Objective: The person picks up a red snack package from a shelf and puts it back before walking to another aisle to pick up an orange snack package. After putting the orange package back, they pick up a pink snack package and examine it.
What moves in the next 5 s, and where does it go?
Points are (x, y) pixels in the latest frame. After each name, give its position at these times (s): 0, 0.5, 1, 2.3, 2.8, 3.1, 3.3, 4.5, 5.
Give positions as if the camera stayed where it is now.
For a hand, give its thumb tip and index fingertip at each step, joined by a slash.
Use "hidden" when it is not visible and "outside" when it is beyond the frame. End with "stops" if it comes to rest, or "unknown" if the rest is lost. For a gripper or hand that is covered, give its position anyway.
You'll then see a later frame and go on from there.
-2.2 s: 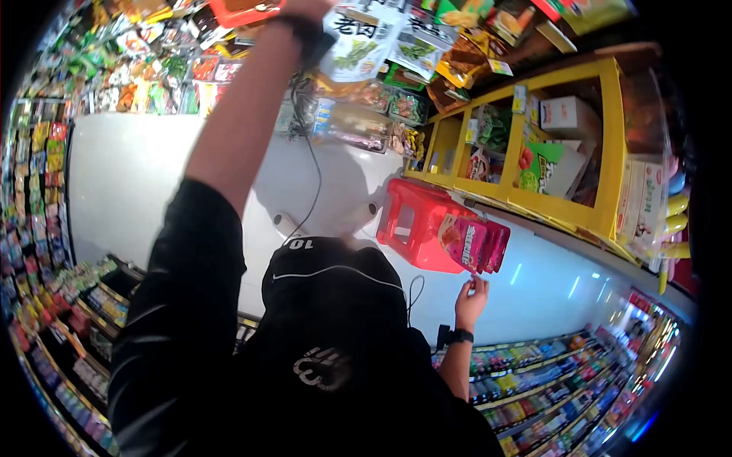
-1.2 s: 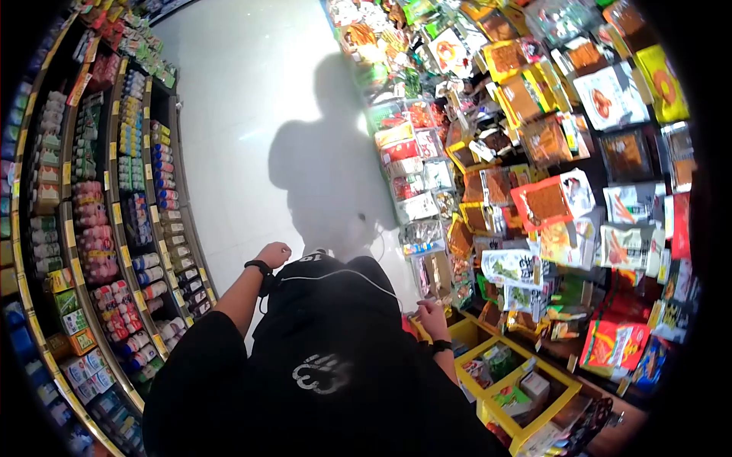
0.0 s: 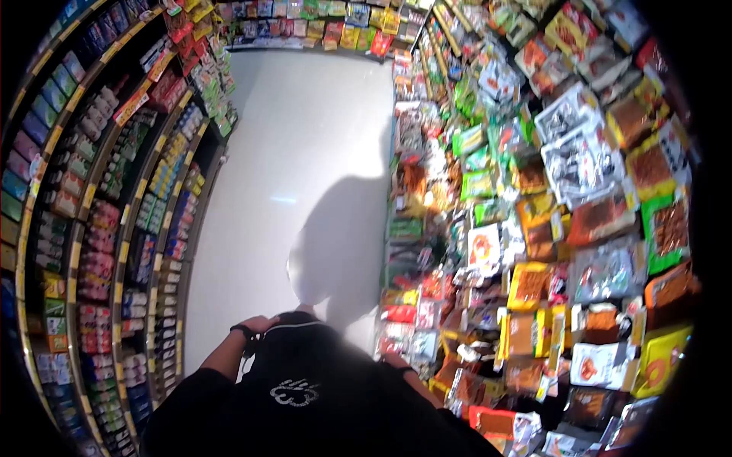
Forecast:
orange snack pouch: (533, 57) (533, 57) (533, 57) (533, 57) (533, 57) (533, 57) (533, 57) (538, 57) (521, 38)
left hand: (278, 316)/(272, 325) (257, 263)/(256, 271) (257, 241)/(263, 245) (300, 108)/(302, 113) (314, 88)/(316, 93) (302, 109)/(305, 114) (304, 98)/(306, 103) (460, 39)/(464, 41) (463, 39)/(466, 42)
right hand: (376, 360)/(379, 359) (366, 265)/(364, 267) (381, 258)/(384, 258) (457, 70)/(458, 70) (478, 31)/(481, 29) (489, 31)/(493, 30) (504, 41)/(510, 41) (522, 67)/(525, 70) (510, 51)/(509, 50)

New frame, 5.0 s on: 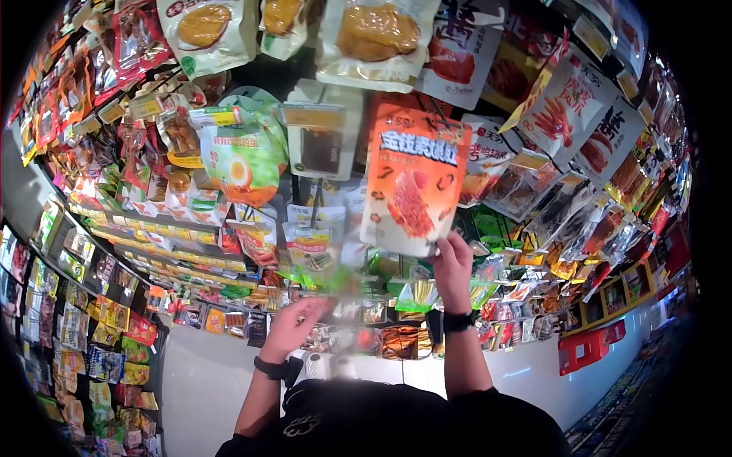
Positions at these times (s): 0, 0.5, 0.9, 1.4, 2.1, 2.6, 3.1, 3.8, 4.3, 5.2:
orange snack pouch: (413, 181) (384, 260) (373, 379) (458, 383) outside outside (560, 422) (568, 434) (588, 427) (616, 386)
left hand: (318, 310)/(323, 301) (346, 319)/(353, 304) (368, 353)/(379, 345) (423, 392)/(418, 390) outside/(507, 456) (528, 448)/(528, 451) (559, 409)/(559, 410) (571, 420)/(570, 421) (590, 416)/(588, 416) (617, 373)/(617, 374)
right hand: (440, 235)/(433, 234) (426, 320)/(421, 318) (406, 379)/(402, 372) (461, 414)/(455, 409) outside outside (551, 441)/(549, 442) (562, 451)/(560, 449) (588, 442)/(587, 439) (615, 396)/(613, 395)

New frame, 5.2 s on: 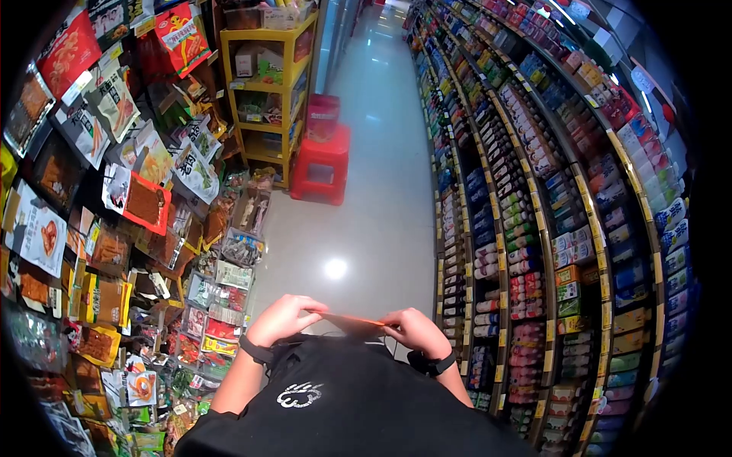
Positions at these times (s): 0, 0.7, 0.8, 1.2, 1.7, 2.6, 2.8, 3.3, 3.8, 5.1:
orange snack pouch: (355, 326) (338, 268) (344, 255) (364, 217) (368, 189) (329, 149) (325, 145) (324, 149) (319, 139) (319, 139)
left hand: (320, 316)/(326, 306) (322, 245)/(319, 244) (331, 228)/(327, 227) (365, 182)/(363, 181) (368, 152)/(366, 152) (321, 118)/(320, 117) (317, 116)/(315, 115) (314, 120)/(306, 111) (342, 161)/(334, 163) (366, 259)/(369, 262)
right hand: (385, 327)/(379, 322) (376, 246)/(370, 247) (381, 231)/(376, 233) (404, 196)/(399, 197) (401, 162)/(398, 163) (346, 127)/(345, 129) (340, 121)/(339, 124) (349, 127)/(347, 130) (427, 165)/(428, 167) (379, 163)/(380, 162)

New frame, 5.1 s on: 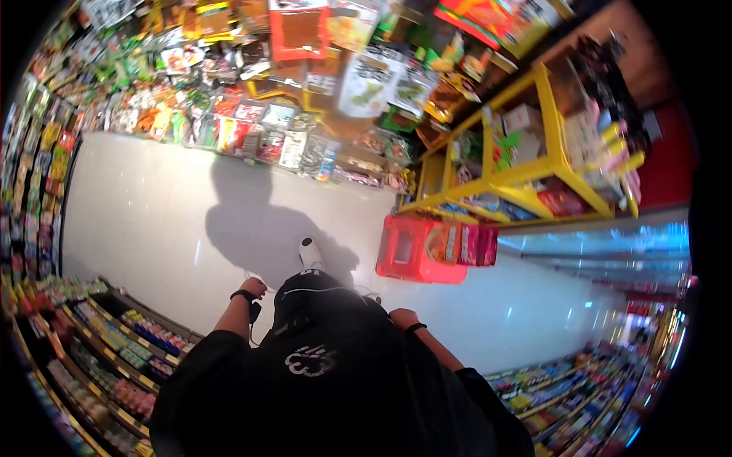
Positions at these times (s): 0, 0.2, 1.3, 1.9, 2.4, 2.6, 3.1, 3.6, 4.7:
left hand: (266, 284)/(266, 287) (257, 287)/(260, 289) (257, 286)/(263, 285) (269, 287)/(276, 291) (189, 269)/(194, 269) (172, 268)/(178, 268) (161, 268)/(167, 269) (126, 244)/(132, 243) (112, 245)/(115, 247)
right hand: (389, 317)/(393, 318) (381, 283)/(384, 283) (352, 172)/(356, 176) (285, 160)/(286, 164) (233, 160)/(235, 163) (209, 158)/(211, 161) (178, 155)/(183, 157) (148, 136)/(153, 137) (102, 157)/(107, 156)

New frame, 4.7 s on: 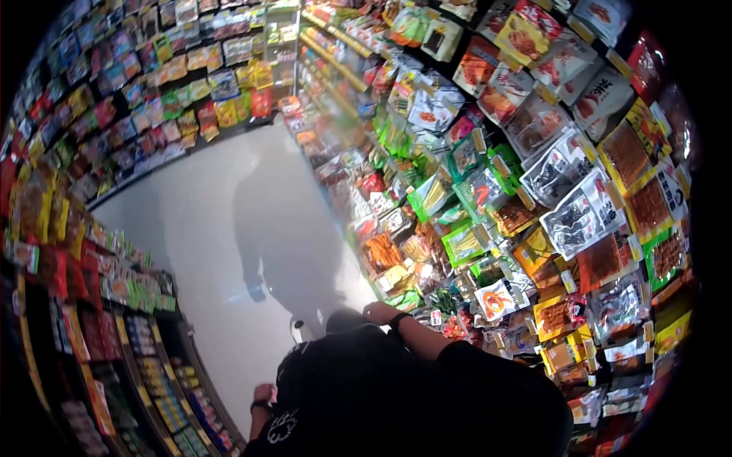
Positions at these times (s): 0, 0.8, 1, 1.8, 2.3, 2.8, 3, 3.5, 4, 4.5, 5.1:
orange snack pouch: (476, 65) (476, 65) (476, 65) (476, 65) (476, 65) (476, 65) (476, 65) (476, 65) (465, 60) (440, 64) (434, 164)
left hand: (277, 386)/(276, 386) (272, 308)/(273, 308) (282, 277)/(283, 280) (317, 212)/(317, 215) (374, 118)/(375, 118) (409, 84)/(414, 82) (422, 77)/(426, 75) (450, 81)/(451, 70) (438, 70)/(438, 71) (405, 74)/(405, 75) (402, 158)/(406, 158)
right hand: (363, 313)/(364, 313) (395, 212)/(392, 212) (414, 194)/(410, 193) (450, 181)/(445, 180) (458, 132)/(455, 131) (465, 98)/(467, 95) (464, 93)/(469, 89) (472, 92)/(486, 96) (466, 89)/(465, 89) (445, 105)/(444, 104) (435, 203)/(437, 198)

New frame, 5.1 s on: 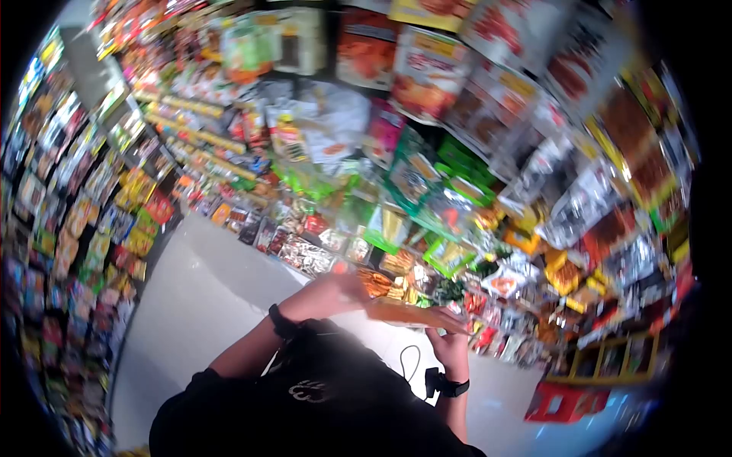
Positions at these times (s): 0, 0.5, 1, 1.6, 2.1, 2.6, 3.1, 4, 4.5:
orange snack pouch: (414, 316) (449, 372) (482, 392) (517, 352) (518, 383) (520, 428) outside (554, 456) (560, 449)
left hand: (361, 302)/(365, 295) (405, 356)/(419, 345) (450, 375)/(462, 374) (482, 347)/(483, 346) (495, 362)/(501, 367) (505, 407)/(507, 407) (511, 454)/(513, 455) (543, 444)/(543, 445) (553, 436)/(553, 438)
right hand: (427, 322)/(426, 313) (450, 392)/(453, 387) (452, 419)/(457, 416) (483, 391)/(486, 384) (483, 403)/(486, 400) (487, 441)/(494, 437) outside outside (539, 456)/(534, 456)

